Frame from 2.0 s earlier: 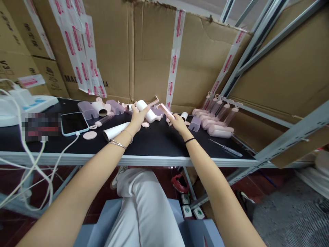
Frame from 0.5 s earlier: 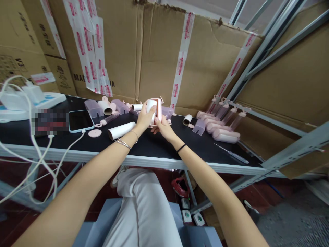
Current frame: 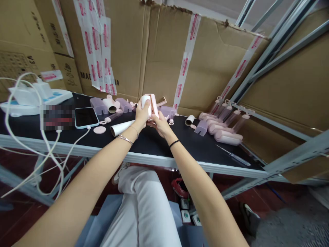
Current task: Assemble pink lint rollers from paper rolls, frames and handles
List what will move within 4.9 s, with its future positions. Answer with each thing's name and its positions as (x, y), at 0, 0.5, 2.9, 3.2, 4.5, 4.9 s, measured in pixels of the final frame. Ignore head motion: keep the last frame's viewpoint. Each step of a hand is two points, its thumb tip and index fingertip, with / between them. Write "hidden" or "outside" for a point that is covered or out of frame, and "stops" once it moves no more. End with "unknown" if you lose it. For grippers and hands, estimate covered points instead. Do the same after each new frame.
white paper roll: (146, 105) (142, 103) (149, 112) (148, 110) stops
pink roller frame: (154, 106) (150, 106) (155, 114) (154, 111) stops
left hand: (149, 99)/(147, 99) (145, 98)/(144, 98) (153, 105)/(152, 107) (151, 102)/(152, 106) (153, 104)/(149, 102) (154, 104)/(150, 103)
right hand: (150, 114)/(153, 114) (145, 114)/(149, 111) (163, 124)/(162, 122) (172, 104)/(174, 107) (169, 104)/(172, 107) (168, 104)/(170, 106)

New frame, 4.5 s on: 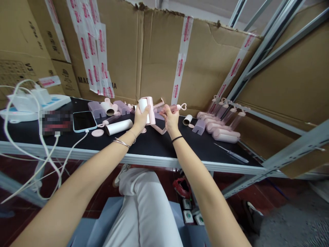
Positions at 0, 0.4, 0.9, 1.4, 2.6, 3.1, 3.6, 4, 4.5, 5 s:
white paper roll: (144, 110) (144, 110) (137, 111) hidden (156, 109) (161, 108) hidden hidden hidden hidden
pink roller frame: (151, 110) (152, 110) (143, 107) hidden (152, 103) (155, 107) (175, 109) (196, 114) (186, 113) (188, 113)
pink heart-top handle: (172, 109) (171, 109) (155, 93) hidden (132, 100) (134, 105) (159, 99) (206, 101) (195, 103) (195, 102)
translucent purple roller cover: (199, 127) (199, 127) (181, 116) (162, 104) (163, 111) (163, 110) (179, 112) (196, 118) (186, 116) (187, 116)
left hand: (149, 106)/(146, 104) (150, 105)/(147, 104) (138, 101)/(140, 105) unknown
right hand: (165, 104)/(169, 108) (164, 105)/(166, 107) (191, 123)/(197, 121) (168, 109)/(168, 108) (161, 110)/(161, 107) (160, 111)/(158, 107) (158, 109)/(160, 106) (201, 107)/(203, 105) (190, 110)/(193, 107) (173, 108)/(174, 107)

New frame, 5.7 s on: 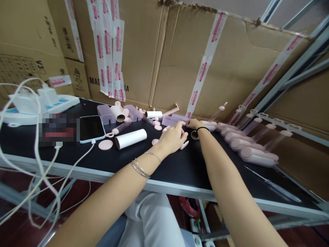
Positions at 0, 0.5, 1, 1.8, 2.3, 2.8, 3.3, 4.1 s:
white paper roll: (195, 134) (195, 134) (195, 134) (181, 135) (180, 139) (182, 140) (182, 139) (180, 137)
pink round end cap: (209, 139) (209, 139) (215, 138) (188, 113) (182, 121) (182, 124) (182, 123) (175, 122)
left hand: (185, 134)/(185, 126) (185, 133)/(186, 125) (182, 132)/(182, 124) (187, 134)/(180, 116) (186, 136)/(176, 115) (187, 136)/(182, 120) (185, 137)/(181, 123) (182, 126)/(172, 119)
right hand: (187, 127)/(187, 124) (209, 123)/(208, 124) (210, 138)/(215, 137) (184, 112)/(182, 115) (186, 120)/(174, 120) (193, 114)/(184, 118) (186, 118)/(184, 121) (185, 123)/(184, 116)

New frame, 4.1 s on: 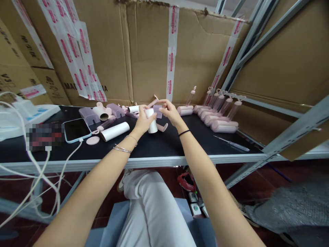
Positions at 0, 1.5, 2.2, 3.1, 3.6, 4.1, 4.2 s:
white paper roll: (151, 121) (148, 120) (140, 110) (146, 113) (141, 109) (137, 107) (137, 107)
pink round end cap: (149, 110) hidden (138, 100) hidden hidden hidden hidden
pink roller frame: (161, 127) (161, 127) (161, 127) (155, 110) (149, 107) (145, 107) (144, 107)
right hand: (158, 110)/(157, 105) (143, 134)/(144, 103) (149, 118)/(154, 105) (149, 110)/(149, 111) (145, 112)/(148, 112) (141, 118)/(144, 117) (141, 119)/(143, 116)

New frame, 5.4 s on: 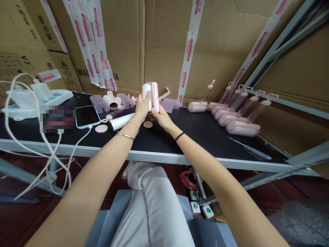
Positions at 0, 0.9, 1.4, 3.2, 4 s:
white paper roll: (147, 96) (150, 96) hidden (132, 95) (152, 102)
pink roller frame: (155, 97) (158, 98) hidden (137, 91) (160, 101)
left hand: (150, 90)/(150, 96) (153, 94)/(154, 98) (142, 126)/(137, 115) (129, 85)/(135, 89) (161, 97)/(158, 98)

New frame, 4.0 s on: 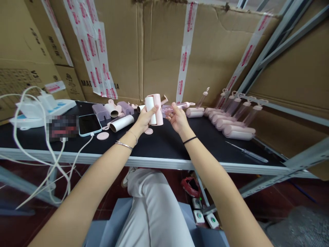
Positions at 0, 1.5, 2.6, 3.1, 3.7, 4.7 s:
white paper roll: (151, 110) (155, 111) (187, 113) (190, 115) hidden (171, 115)
pink roller frame: (158, 109) (163, 110) (188, 108) (190, 111) hidden (169, 109)
pink heart-top handle: (177, 107) (177, 109) (196, 96) (195, 99) hidden (179, 93)
left hand: (159, 105)/(156, 106) (162, 107)/(156, 106) (160, 114)/(156, 110) (157, 118)/(158, 112) (158, 119)/(161, 121) (156, 117)/(158, 109)
right hand: (171, 101)/(173, 108) (172, 102)/(173, 109) (187, 108)/(187, 105) (192, 108)/(200, 106) unknown

